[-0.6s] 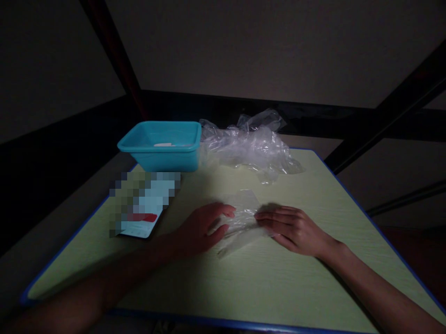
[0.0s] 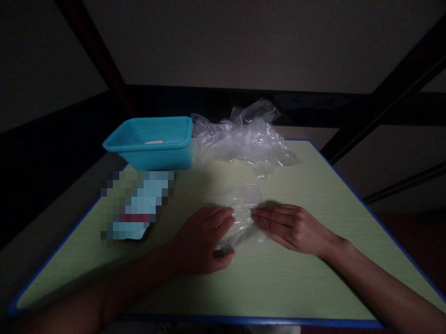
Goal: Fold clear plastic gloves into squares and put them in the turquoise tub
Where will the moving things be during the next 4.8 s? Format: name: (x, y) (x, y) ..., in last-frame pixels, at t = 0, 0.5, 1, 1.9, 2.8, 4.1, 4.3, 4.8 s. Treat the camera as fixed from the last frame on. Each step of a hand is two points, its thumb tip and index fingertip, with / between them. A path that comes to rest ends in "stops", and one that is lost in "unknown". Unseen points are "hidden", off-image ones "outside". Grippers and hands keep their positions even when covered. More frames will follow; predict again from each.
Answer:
clear plastic glove: (242, 216) (242, 214) (240, 213) (240, 201) (241, 200) (240, 200) (241, 200) (246, 196)
left hand: (228, 247)/(236, 222) (231, 245)/(237, 222) (223, 226)/(229, 227) (220, 204)/(220, 213) (218, 210)/(215, 184) (215, 208)/(216, 189) (221, 203)/(224, 185) (266, 226)/(266, 193)
right hand: (265, 230)/(252, 221) (267, 229)/(249, 217) (270, 227)/(253, 218) (256, 194)/(270, 207) (257, 195)/(256, 187) (268, 193)/(270, 190) stops

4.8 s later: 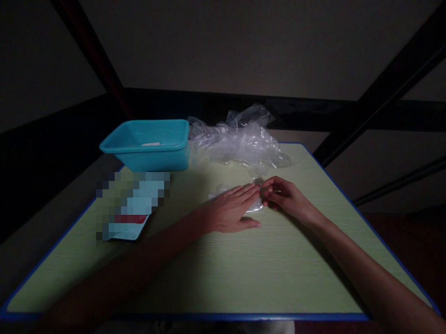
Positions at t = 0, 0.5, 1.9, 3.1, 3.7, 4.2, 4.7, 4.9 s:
clear plastic glove: (240, 197) (238, 198) (236, 197) (234, 198) (238, 201) (233, 200) stops
left hand: (260, 226)/(260, 194) (260, 228)/(261, 197) (260, 234)/(269, 204) (274, 220)/(255, 191) (252, 221)/(233, 192) (232, 220)/(220, 191) (224, 222)/(210, 187) (225, 221)/(223, 186)
right hand: (260, 192)/(262, 188) (259, 193)/(260, 188) (264, 188)/(264, 187) (249, 217)/(237, 191) (241, 219)/(240, 192) (237, 218)/(240, 191) stops

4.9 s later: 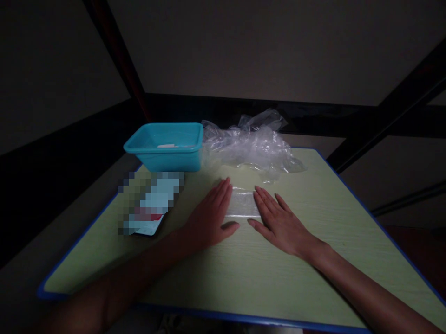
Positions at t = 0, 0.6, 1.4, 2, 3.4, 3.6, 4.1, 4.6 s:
clear plastic glove: (243, 203) (247, 203) (246, 203) (245, 203) (251, 200) (255, 200) (260, 201) (257, 208)
left hand: (236, 223)/(235, 188) (256, 247)/(254, 209) (247, 245)/(251, 213) (211, 240)/(220, 213) (258, 232)/(254, 200) (248, 219)/(255, 197) (237, 200)/(241, 202) (230, 203)/(238, 197)
right hand: (248, 222)/(252, 194) (248, 222)/(253, 195) (247, 229)/(251, 194) (248, 229)/(250, 194) (269, 210)/(262, 210) (272, 206)/(264, 206) (280, 193)/(283, 193) (274, 198)/(273, 190)

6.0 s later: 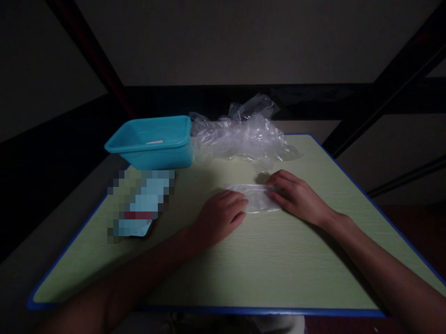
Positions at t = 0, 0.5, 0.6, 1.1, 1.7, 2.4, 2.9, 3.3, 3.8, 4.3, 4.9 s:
clear plastic glove: (254, 199) (250, 199) (249, 199) (247, 199) (247, 198) (246, 197) (246, 196) (245, 196) (246, 196) stops
left hand: (243, 211)/(248, 206) (240, 211)/(240, 214) (240, 211)/(238, 215) (225, 204)/(231, 208) (223, 204)/(229, 208) (222, 206)/(229, 210) (223, 207)/(233, 210) (223, 207)/(234, 210) (225, 206)/(235, 206) (258, 225)/(249, 191) (258, 226)/(247, 194)
right hand: (269, 192)/(264, 190) (260, 215)/(258, 213) (258, 217)/(256, 217) (254, 233)/(244, 221) (255, 233)/(243, 219) (252, 234)/(241, 214) (252, 234)/(240, 214) (249, 227)/(240, 194) (246, 241)/(236, 200) (246, 242)/(236, 199) (254, 236)/(245, 193)

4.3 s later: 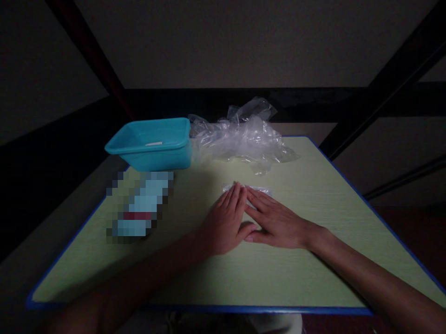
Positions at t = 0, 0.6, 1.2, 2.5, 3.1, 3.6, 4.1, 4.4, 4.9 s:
clear plastic glove: (247, 197) (246, 199) (249, 199) (247, 197) (246, 212) (243, 207) (245, 197) (243, 200) (245, 201)
left hand: (256, 225)/(247, 193) (255, 227)/(245, 195) (256, 229)/(244, 195) (241, 207)/(250, 189) (244, 197)/(255, 201) (238, 195)/(248, 201) (243, 200)/(242, 199) (239, 200)/(236, 204) (238, 202)/(236, 203)
right hand: (244, 242)/(234, 200) (251, 236)/(243, 194) (259, 204)/(250, 182) (276, 181)/(261, 185) (274, 180)/(253, 196) (251, 196)/(249, 199) (256, 191)/(252, 197) (250, 205)/(245, 202) (251, 204)/(249, 196)

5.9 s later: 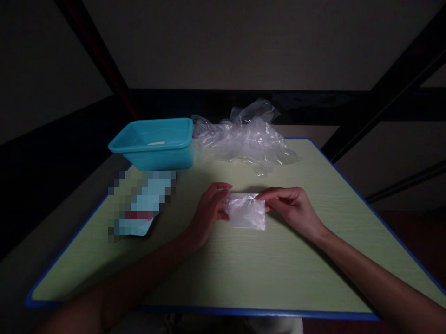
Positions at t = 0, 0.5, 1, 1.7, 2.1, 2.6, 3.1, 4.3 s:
clear plastic glove: (246, 211) (247, 212) (247, 209) (249, 204) stops
left hand: (232, 192)/(231, 189) (239, 199)/(233, 192) (241, 200)/(231, 183) (242, 209)/(246, 201) (244, 209)/(245, 198) (246, 216)/(250, 201) (246, 217)/(249, 196) (247, 217)/(246, 187)
right hand: (262, 199)/(256, 200) (259, 198)/(254, 190) (254, 204)/(255, 182) (259, 198)/(272, 201) (252, 211)/(254, 202) (253, 209)/(253, 197) (253, 216)/(246, 190) (254, 215)/(248, 184)

